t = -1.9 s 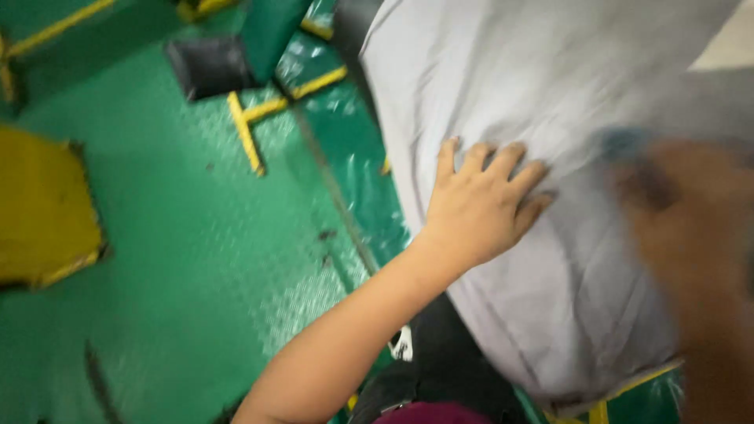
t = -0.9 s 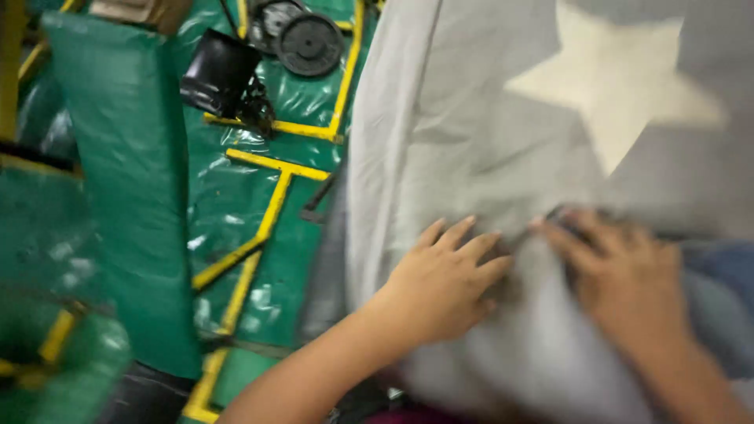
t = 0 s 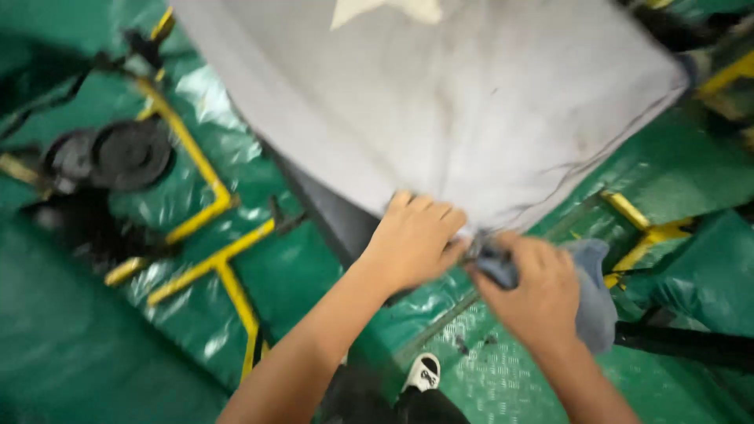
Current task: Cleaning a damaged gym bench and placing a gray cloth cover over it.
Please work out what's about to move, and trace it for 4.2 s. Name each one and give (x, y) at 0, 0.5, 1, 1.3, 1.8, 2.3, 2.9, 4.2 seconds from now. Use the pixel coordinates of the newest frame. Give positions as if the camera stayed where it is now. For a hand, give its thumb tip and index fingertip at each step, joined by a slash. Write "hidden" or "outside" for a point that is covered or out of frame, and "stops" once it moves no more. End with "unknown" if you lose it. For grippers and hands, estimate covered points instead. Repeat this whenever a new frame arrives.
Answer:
gray cloth cover with star print: (442, 94) (392, 108) (390, 129) (379, 136) (384, 101) (384, 101) (375, 45) (413, 35)
blue cleaning rag: (577, 289) (415, 338) (387, 384) (381, 369) (445, 363) (606, 284) (628, 179) (739, 84)
left hand: (460, 239)/(457, 219) (383, 300)/(406, 286) (346, 275)/(355, 258) (324, 269)/(347, 259) (365, 361)/(372, 338) (557, 269)/(577, 251) (683, 84)/(684, 79) (686, 54)/(674, 50)
right hand: (474, 261)/(496, 237) (455, 291)/(446, 272) (433, 337)/(410, 328) (415, 325)/(404, 319) (469, 318)/(475, 310) (643, 220)/(631, 210) (618, 132)/(619, 120) outside

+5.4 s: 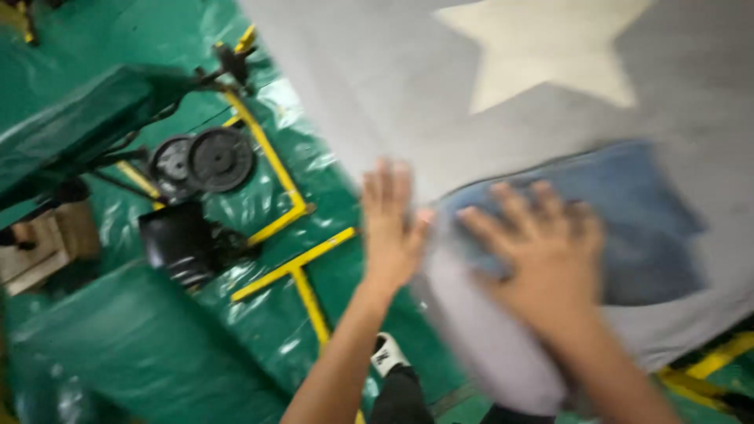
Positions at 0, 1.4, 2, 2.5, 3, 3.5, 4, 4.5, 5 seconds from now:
gray cloth cover with star print: (530, 130) (408, 19) outside outside outside outside stops
blue cleaning rag: (601, 224) (373, 65) outside outside outside outside outside outside (274, 18)
left hand: (424, 209)/(396, 168) (274, 57)/(284, 64) (243, 5)/(252, 13) outside outside outside outside outside outside
right hand: (472, 270)/(471, 215) (342, 100)/(313, 49) (234, 1)/outside outside outside outside outside outside (262, 49)/(274, 9)

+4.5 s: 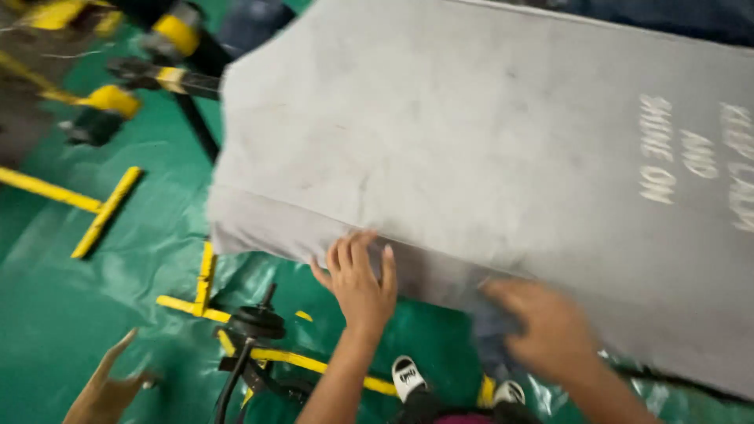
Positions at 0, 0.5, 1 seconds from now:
blue cleaning rag: (497, 336) (629, 316) outside
left hand: (396, 252)/(377, 228) (587, 313)/(597, 263) (679, 345)/(704, 291)
right hand: (505, 332)/(481, 289) (647, 359)/(648, 313) (747, 362)/outside

